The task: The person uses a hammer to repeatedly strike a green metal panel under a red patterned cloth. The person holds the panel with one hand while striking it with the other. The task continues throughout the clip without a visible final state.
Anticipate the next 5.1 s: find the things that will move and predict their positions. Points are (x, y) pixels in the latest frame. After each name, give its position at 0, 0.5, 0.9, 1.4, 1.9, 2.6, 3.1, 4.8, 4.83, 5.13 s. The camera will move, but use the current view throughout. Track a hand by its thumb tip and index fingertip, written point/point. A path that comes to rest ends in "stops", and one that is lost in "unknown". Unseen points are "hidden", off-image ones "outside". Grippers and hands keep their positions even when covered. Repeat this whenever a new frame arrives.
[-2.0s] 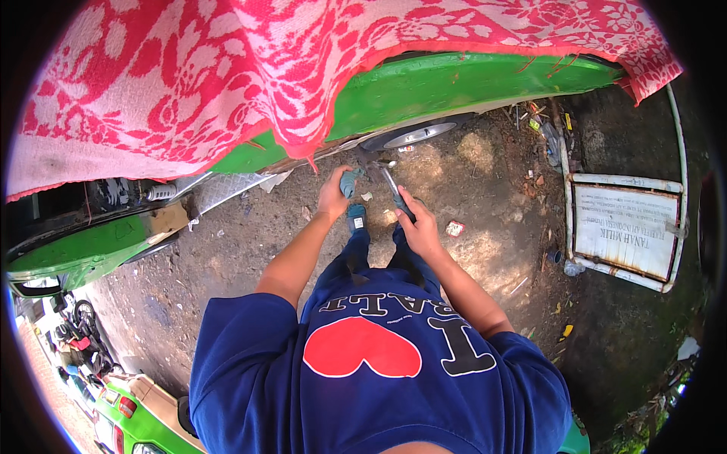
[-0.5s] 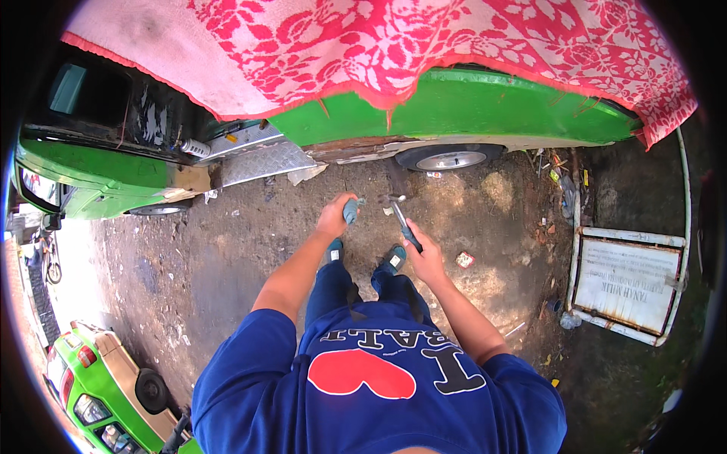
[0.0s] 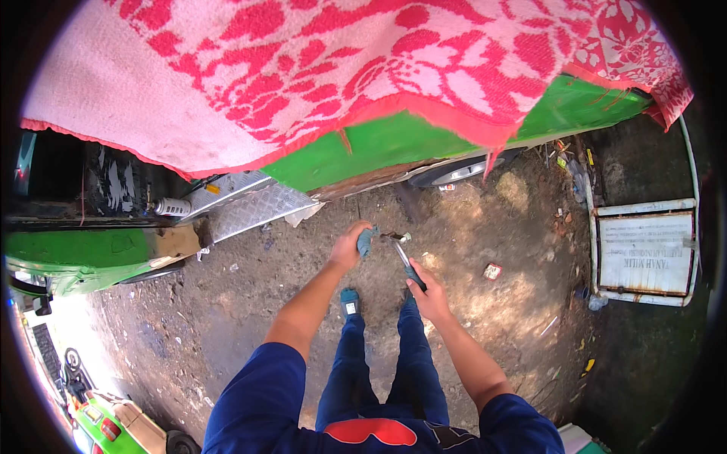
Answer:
metal hammer with teal-wrapped handle: (407, 262) (410, 253) (398, 244) (396, 241) (411, 248) (408, 246) (419, 248) stops
chisel with teal cloth-wrapped handle: (363, 239) (369, 225) (369, 214) (369, 222) (378, 219) (372, 215) (382, 218) (381, 226) (382, 225) (384, 215)
left hand: (367, 242)/(370, 227) (370, 229)/(373, 213) (376, 215)/(372, 202) (369, 225)/(372, 211) (377, 221)/(381, 207) (372, 219)/(376, 205) (380, 221)/(387, 205) (379, 227)/(383, 213) (381, 226)/(385, 211) (383, 218)/(389, 203)
right hand: (409, 282)/(412, 260) (411, 272)/(414, 250) (403, 262)/(403, 241) (399, 259)/(400, 237) (413, 266)/(415, 245) (408, 263)/(412, 241) (417, 265)/(423, 244) stops

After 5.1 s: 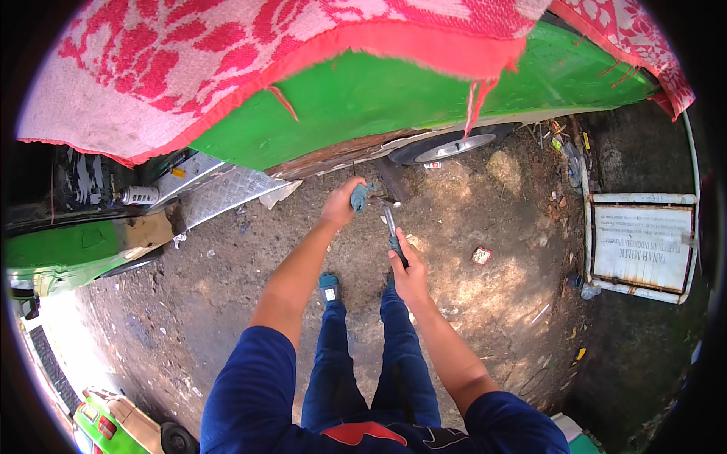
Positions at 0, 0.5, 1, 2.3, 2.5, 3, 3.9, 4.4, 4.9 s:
metal hammer with teal-wrapped handle: (393, 234) (401, 233) (397, 218) (383, 229) (390, 221) (393, 223) (379, 232) (389, 229) (387, 236)
chisel with teal cloth-wrapped handle: (359, 195) (362, 190) (364, 181) (347, 191) (352, 184) (345, 201) (341, 190) (352, 194) (355, 190)
left hand: (358, 199)/(364, 182) (362, 195)/(369, 179) (365, 185)/(369, 171) (344, 198)/(348, 180) (348, 192)/(352, 175) (341, 206)/(346, 188) (341, 193)/(338, 179) (354, 200)/(350, 180) (356, 195)/(352, 178)
right hand: (391, 253)/(398, 229) (400, 253)/(406, 229) (393, 237)/(397, 211) (382, 247)/(387, 223) (387, 240)/(395, 217) (391, 240)/(396, 217) (375, 246)/(379, 223) (388, 246)/(392, 223) (383, 246)/(386, 223)

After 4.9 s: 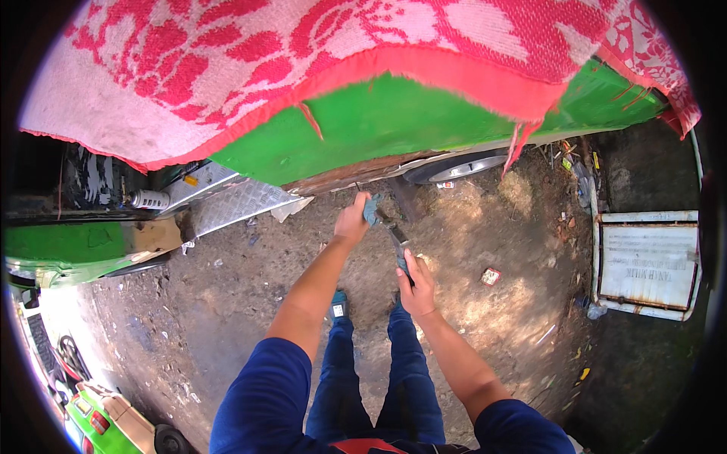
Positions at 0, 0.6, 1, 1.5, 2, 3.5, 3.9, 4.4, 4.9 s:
metal hammer with teal-wrapped handle: (401, 257) (405, 247) (404, 249) (406, 239) (406, 249) (406, 232) (417, 250) (415, 248) (406, 256)
chisel with teal cloth-wrapped handle: (369, 209) (365, 212) (370, 206) (372, 214) (374, 212) (385, 194) (384, 212) (380, 208) (371, 200)
left hand: (370, 213)/(367, 197) (365, 217)/(363, 200) (367, 211)/(369, 192) (368, 221)/(374, 201) (367, 218)/(376, 199) (375, 204)/(380, 192) (377, 215)/(383, 202) (371, 213)/(379, 198) (363, 209)/(367, 193)
right hand: (397, 266)/(401, 244) (401, 266)/(408, 243) (402, 267)/(408, 244) (401, 257)/(411, 234) (403, 267)/(412, 243) (405, 253)/(413, 231) (413, 266)/(422, 245) (411, 265)/(420, 246) (400, 272)/(409, 253)

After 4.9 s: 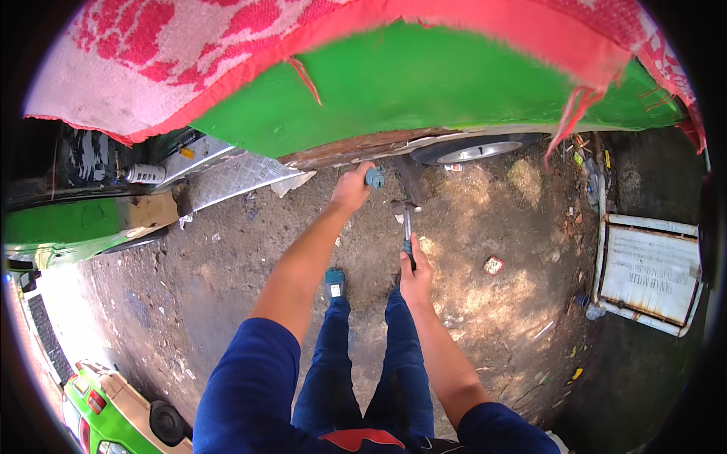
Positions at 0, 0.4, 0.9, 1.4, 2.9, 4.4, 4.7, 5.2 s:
metal hammer with teal-wrapped handle: (408, 238) (417, 230) (414, 239) (395, 236) (441, 250) (446, 206) (450, 219) (436, 235)
chisel with teal cloth-wrapped handle: (373, 177) (376, 193) (361, 198) (351, 189) (397, 184) (388, 175) (397, 182) (385, 182)
left hand: (365, 187)/(369, 170) (371, 195)/(377, 177) (361, 199)/(365, 183) (359, 188)/(356, 176) (385, 189)/(398, 172) (382, 181)/(381, 168) (389, 185)/(388, 173) (378, 186)/(379, 174)
right hand: (401, 255)/(410, 235) (409, 248)/(420, 227) (407, 257)/(418, 237) (393, 255)/(399, 230) (433, 267)/(444, 248) (447, 206)/(452, 198) (450, 220)/(456, 211) (436, 239)/(443, 227)

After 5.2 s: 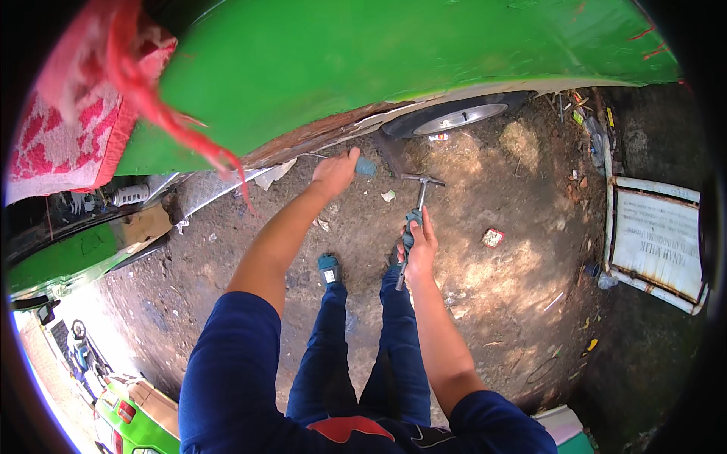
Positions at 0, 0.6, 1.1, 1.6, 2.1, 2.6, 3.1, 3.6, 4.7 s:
metal hammer with teal-wrapped handle: (415, 218) (387, 201) (403, 206) (401, 219) (379, 233) (355, 241) (347, 246) (343, 250) (378, 215)
chisel with teal cloth-wrapped handle: (358, 165) (358, 154) (357, 166) (346, 173) (313, 195) (293, 199) (286, 210) (293, 199) (328, 164)
left hand: (351, 170)/(351, 157) (347, 159)/(346, 148) (346, 167)/(348, 158) (341, 184)/(343, 160) (309, 201)/(313, 181) (292, 206)/(292, 185) (285, 215)/(284, 195) (289, 207)/(289, 187) (320, 174)/(321, 154)
right hand: (413, 223)/(422, 208) (386, 205)/(397, 190) (401, 208)/(413, 194) (397, 223)/(409, 207) (375, 240)/(386, 220) (351, 250)/(361, 227) (342, 256)/(354, 231) (339, 260)/(351, 235) (367, 222)/(383, 200)

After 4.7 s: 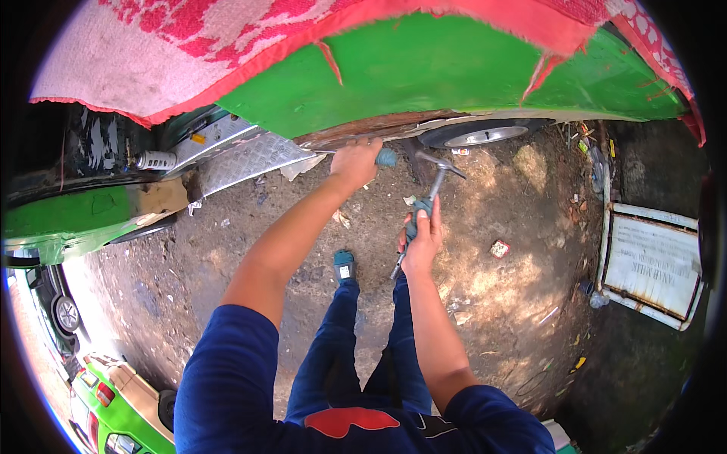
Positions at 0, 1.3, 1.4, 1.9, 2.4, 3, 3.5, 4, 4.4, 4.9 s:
metal hammer with teal-wrapped handle: (425, 207) (431, 206) (433, 205) (433, 215) (429, 211) (426, 218) (423, 223) (416, 223) (416, 227) (405, 210)
chisel with teal cloth-wrapped handle: (378, 157) (367, 169) (373, 171) (374, 165) (375, 162) (372, 176) (369, 174) (368, 173) (365, 174) (347, 160)
left hand: (370, 165)/(373, 146) (360, 178)/(360, 159) (367, 179)/(368, 161) (366, 175)/(370, 157) (368, 172)/(370, 153) (364, 184)/(368, 165) (362, 183)/(366, 163) (360, 181)/(364, 162) (359, 182)/(362, 164) (344, 171)/(343, 152)
right hand: (416, 211)/(428, 194) (431, 211)/(441, 193) (434, 210)/(442, 193) (433, 220)/(442, 203) (415, 213)/(426, 197) (423, 222)/(433, 207) (420, 229)/(429, 212) (414, 229)/(424, 209) (401, 233)/(416, 209) (398, 218)/(415, 193)

